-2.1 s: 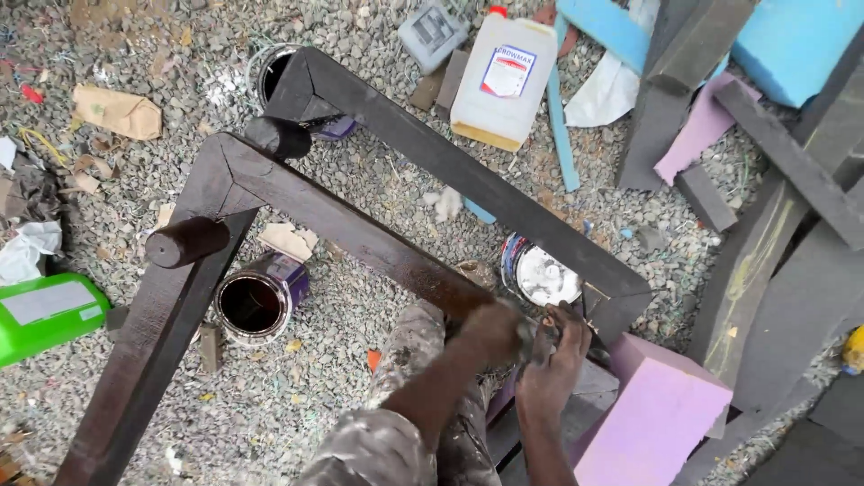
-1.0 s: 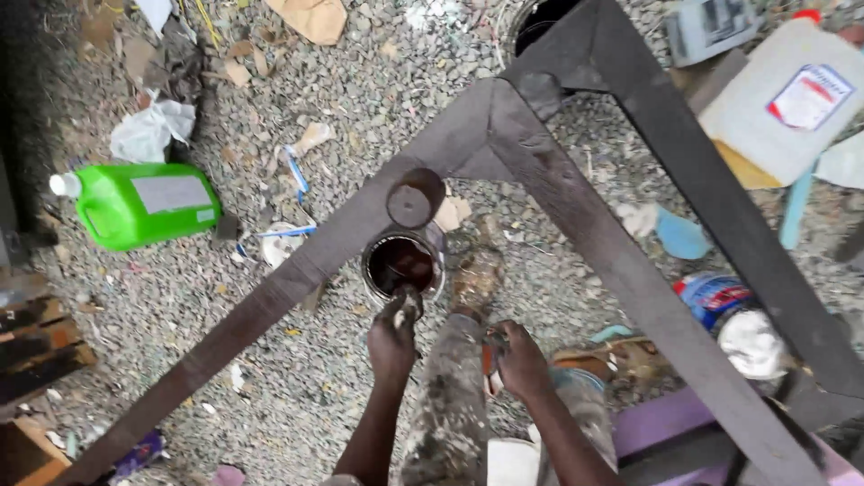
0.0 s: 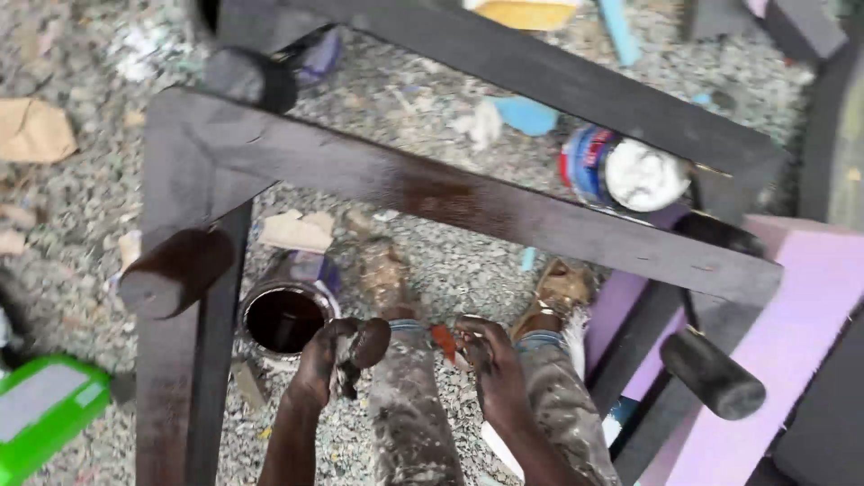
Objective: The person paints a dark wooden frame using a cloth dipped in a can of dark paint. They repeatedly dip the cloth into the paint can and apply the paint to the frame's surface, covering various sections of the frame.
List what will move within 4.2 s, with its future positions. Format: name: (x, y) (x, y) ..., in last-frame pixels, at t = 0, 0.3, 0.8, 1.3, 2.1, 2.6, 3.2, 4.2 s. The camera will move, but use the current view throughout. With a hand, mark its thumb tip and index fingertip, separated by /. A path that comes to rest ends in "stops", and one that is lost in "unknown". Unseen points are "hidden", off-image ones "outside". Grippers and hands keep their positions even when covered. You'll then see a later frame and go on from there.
paint-soaked white cloth: (359, 351) (620, 352) (831, 338) (839, 300) outside (822, 380) (690, 443) (807, 276)
left hand: (342, 364)/(362, 336) (633, 336)/(625, 318) (858, 348)/(831, 330) outside/(837, 267) outside outside/(812, 340) (687, 475)/(691, 455) (834, 268)/(813, 253)
right hand: (473, 345)/(465, 328) (797, 409)/(803, 394) (761, 384)/(740, 362) (767, 409)/(738, 391) (740, 424)/(736, 400) outside/(661, 482) outside/(661, 471) (807, 389)/(752, 354)

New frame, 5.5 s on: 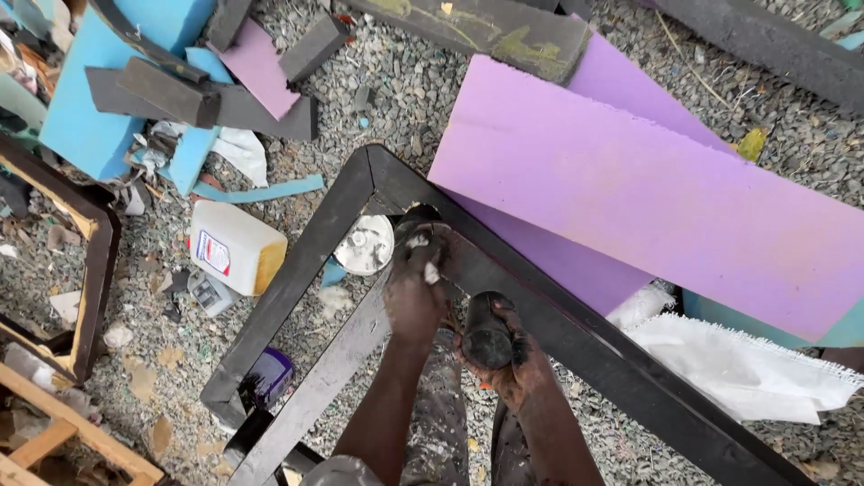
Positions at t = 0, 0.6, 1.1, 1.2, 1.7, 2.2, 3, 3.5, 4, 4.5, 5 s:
paint-soaked white cloth: (427, 257) (453, 262) (441, 284) (468, 295) (411, 305) (375, 301) (316, 377) (284, 418) outside (412, 445) outside
left hand: (437, 282)/(447, 252) (444, 283)/(471, 267) (437, 319)/(450, 284) (447, 328)/(461, 294) (404, 332)/(420, 292) (389, 310)/(382, 293) (336, 320)/(338, 330) (303, 425)/(299, 419) outside (417, 446)/(420, 442) outside
right hand: (499, 309)/(490, 316) (548, 293)/(528, 294) (546, 302)/(521, 302) (544, 300)/(515, 297) (552, 298)/(532, 292) (557, 297)/(534, 295) (547, 291)/(523, 292) (569, 277)/(570, 281) (538, 262)/(543, 262) (411, 462)/(414, 439) (411, 471)/(411, 454)

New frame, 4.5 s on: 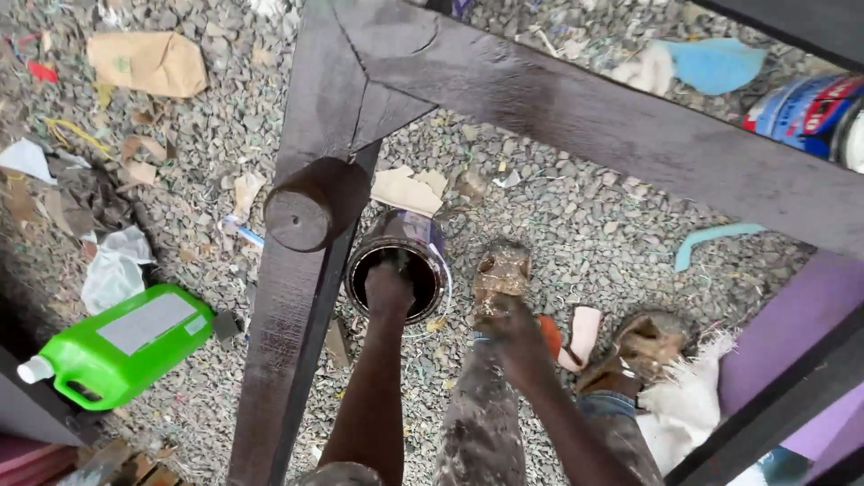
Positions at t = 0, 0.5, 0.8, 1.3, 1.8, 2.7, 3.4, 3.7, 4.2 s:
paint-soaked white cloth: (397, 263) (402, 321) (407, 385) outside outside outside outside outside hidden
open purple can of dark paint: (398, 273) (410, 283) (493, 291) (671, 315) (697, 318) stops
left hand: (407, 274)/(406, 272) (413, 323)/(405, 330) (407, 355)/(421, 356) outside outside outside outside outside outside
right hand: (483, 320)/(501, 301) (456, 320)/(461, 300) (538, 335)/(541, 323) (679, 390)/(686, 374) (840, 484)/(839, 472) (852, 474)/outside (863, 479)/outside outside outside

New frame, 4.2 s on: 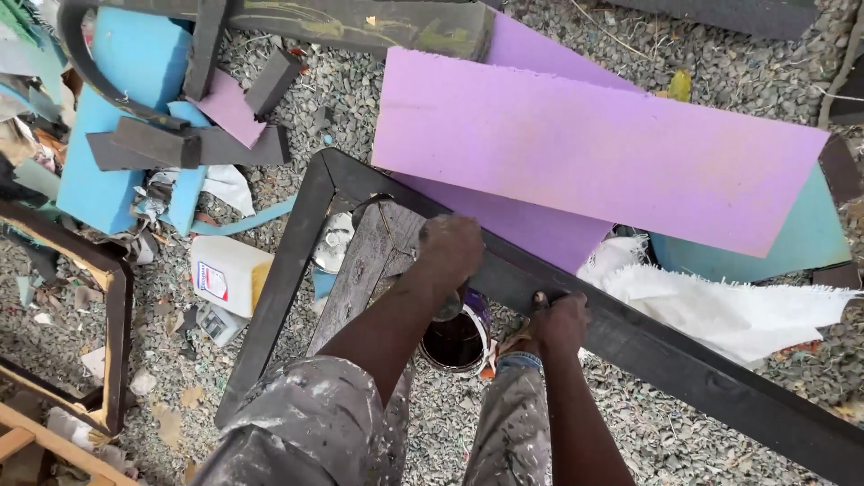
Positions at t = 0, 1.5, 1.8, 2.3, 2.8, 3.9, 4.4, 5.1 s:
paint-soaked white cloth: hidden (402, 281) (394, 307) (396, 359) (458, 318) (430, 274) (409, 290) (430, 337)
left hand: (463, 246)/(456, 250) (402, 266)/(415, 276) (407, 303)/(399, 290) (399, 357)/(394, 350) (468, 322)/(465, 326) (433, 299)/(431, 280) (406, 286)/(409, 276) (427, 319)/(425, 317)
right hand: (541, 291)/(566, 300) (497, 302)/(505, 300) (488, 295)/(499, 299) (497, 305)/(496, 297) (489, 297)/(501, 272) stops

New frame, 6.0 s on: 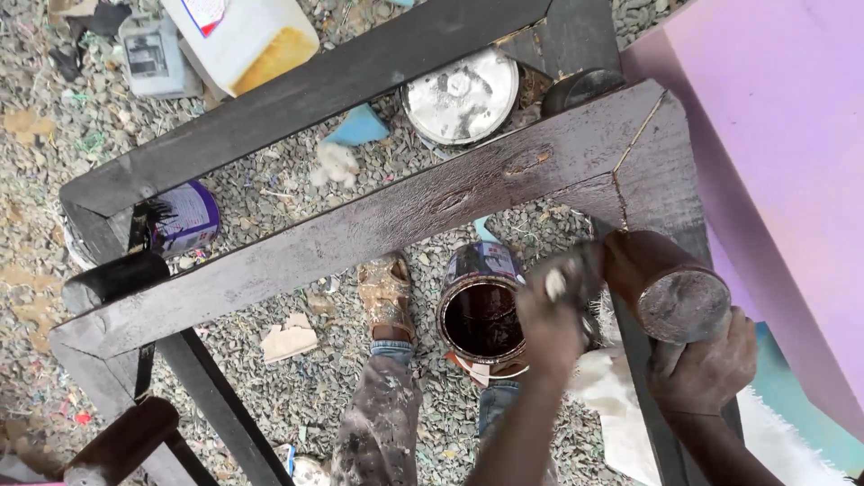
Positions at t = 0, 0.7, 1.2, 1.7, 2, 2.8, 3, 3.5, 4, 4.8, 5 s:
paint-soaked white cloth: (570, 281) (639, 241) (746, 354) (739, 307) (510, 391) (486, 361) (481, 356) (488, 334) (478, 346) (656, 320) (681, 321)
left hand: (581, 263)/(588, 265) (690, 248)/(686, 233) (683, 367)/(772, 345) (612, 341)/(706, 327) (538, 408)/(528, 382) (512, 356)/(503, 353) (495, 337)/(491, 345) (493, 344)/(501, 324) (499, 334)/(500, 334) (632, 300)/(689, 315) (686, 322)/(721, 319)
right hand: (685, 334)/(714, 306) (682, 323)/(688, 323) (690, 311)/(692, 315) (666, 321)/(681, 326) (677, 330)/(689, 329) (693, 328)/(697, 326) (685, 320)/(690, 313) (686, 324)/(692, 323) (688, 330)/(691, 327) (697, 346)/(693, 339) (711, 369)/(694, 362)

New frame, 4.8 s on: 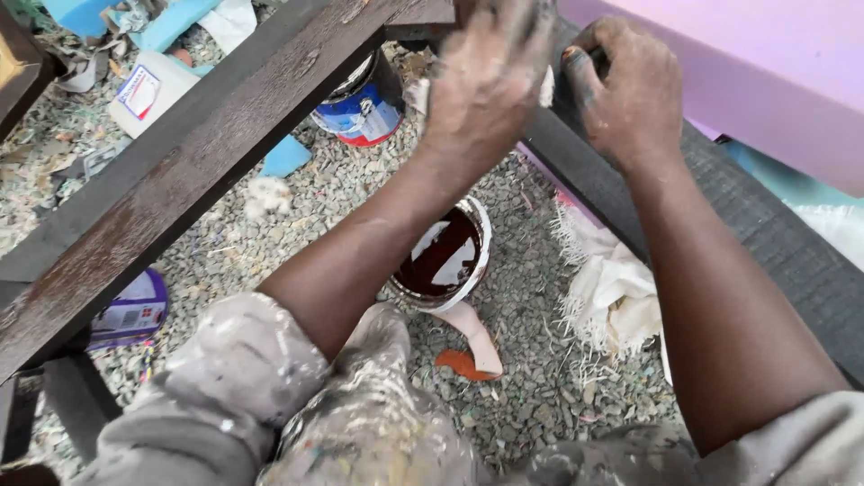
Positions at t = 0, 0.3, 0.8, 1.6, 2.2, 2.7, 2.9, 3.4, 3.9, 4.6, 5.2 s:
paint-soaked white cloth: (529, 68) (538, 35) (524, 5) (470, 89) (488, 102) (448, 122) (499, 88) (462, 102) (424, 104) outside (409, 140)
left hand: (501, 69)/(535, 18) (542, 32)/outside (540, 46)/outside (432, 112)/(485, 93) (503, 131)/(519, 102) (443, 156)/(459, 102) (464, 127)/(525, 98) (420, 139)/(484, 119) (429, 97)/(431, 86) outside (432, 134)/(425, 136)
right hand: (574, 56)/(575, 66) (585, 43)/(586, 76) (654, 2)/(611, 28) (586, 14)/(563, 47) (582, 20)/(560, 55) (587, 16)/(566, 49) (583, 14)/(562, 50) (581, 13)/(562, 50) (567, 11)/(553, 47) (571, 24)/(559, 52) (581, 12)/(559, 44)

